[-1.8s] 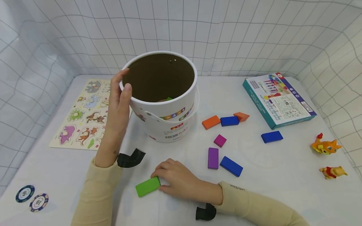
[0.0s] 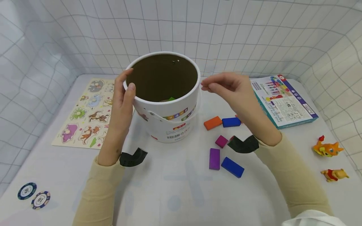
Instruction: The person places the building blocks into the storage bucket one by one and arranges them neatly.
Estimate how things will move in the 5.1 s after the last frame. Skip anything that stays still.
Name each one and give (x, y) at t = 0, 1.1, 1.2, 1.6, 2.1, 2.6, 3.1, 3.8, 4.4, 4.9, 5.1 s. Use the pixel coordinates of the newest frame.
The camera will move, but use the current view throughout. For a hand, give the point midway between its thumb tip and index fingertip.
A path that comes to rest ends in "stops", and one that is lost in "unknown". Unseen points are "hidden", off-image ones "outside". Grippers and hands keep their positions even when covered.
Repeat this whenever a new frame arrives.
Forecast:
magenta square block: (221, 141) (220, 143) (220, 143) (220, 112) (178, 74) hidden hidden hidden hidden hidden hidden
purple rectangular block: (214, 159) (214, 159) (214, 159) (214, 159) (214, 159) (214, 159) (214, 159) (214, 160) (218, 126) (178, 75) (178, 91)
right hand: (201, 86) (212, 142) (212, 143) (215, 109) (173, 69) (181, 77) (210, 144) (203, 159) (210, 118) (171, 67) (166, 82)

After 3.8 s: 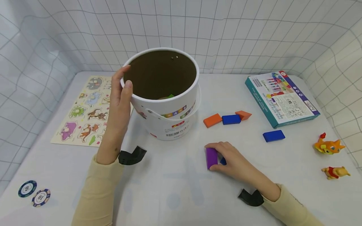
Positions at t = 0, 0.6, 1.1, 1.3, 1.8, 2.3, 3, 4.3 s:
purple rectangular block: (212, 158) (212, 123) (173, 71) (172, 87) hidden hidden hidden hidden
blue rectangular block: (223, 161) (223, 161) (223, 161) (223, 161) (223, 161) (223, 161) (228, 164) (195, 78)
right hand: (202, 157) (208, 116) (168, 63) (163, 79) (179, 79) (225, 151) (222, 162) (195, 73)

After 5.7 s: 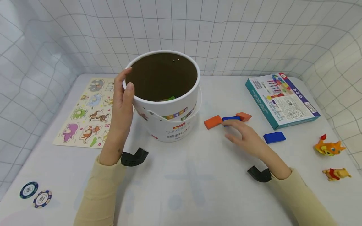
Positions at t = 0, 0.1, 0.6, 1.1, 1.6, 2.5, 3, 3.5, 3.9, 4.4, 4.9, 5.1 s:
blue rectangular block: (231, 119) (231, 119) (229, 122) (229, 130) (222, 133) (210, 97) (189, 77) (179, 82) (175, 84) hidden hidden hidden
right hand: (217, 129) (220, 136) (222, 126) (219, 130) (212, 133) (201, 89) (179, 67) (165, 74) (163, 79) (191, 92) (253, 133) (256, 141)

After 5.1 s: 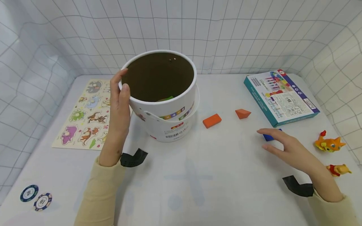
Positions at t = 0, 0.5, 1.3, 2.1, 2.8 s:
blue rectangular block: (269, 137) (273, 138) (214, 125) (165, 68) hidden
right hand: (254, 139) (260, 139) (210, 120) (156, 55) (150, 79)

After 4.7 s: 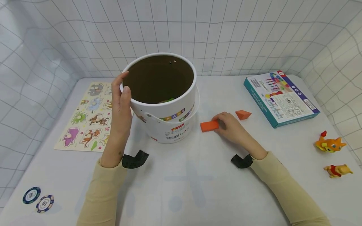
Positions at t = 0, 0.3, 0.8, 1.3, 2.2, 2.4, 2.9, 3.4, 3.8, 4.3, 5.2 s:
orange rectangular block: (210, 126) (212, 125) (217, 122) (221, 102) (180, 82) (179, 85) hidden hidden hidden hidden hidden
orange triangular block: (243, 114) (243, 114) (243, 114) (243, 114) (243, 114) (243, 114) (243, 114) (243, 114) (243, 114) (241, 116) (229, 121)
right hand: (208, 125) (210, 125) (214, 118) (225, 98) (183, 77) (181, 81) (184, 85) (215, 109) (235, 117) (231, 115) (220, 121)

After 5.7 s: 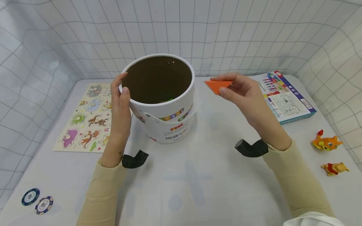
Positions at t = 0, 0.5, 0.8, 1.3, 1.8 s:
orange triangular block: (218, 86) (164, 67) (164, 72) hidden hidden
right hand: (210, 86) (158, 68) (156, 72) (155, 71) (198, 95)

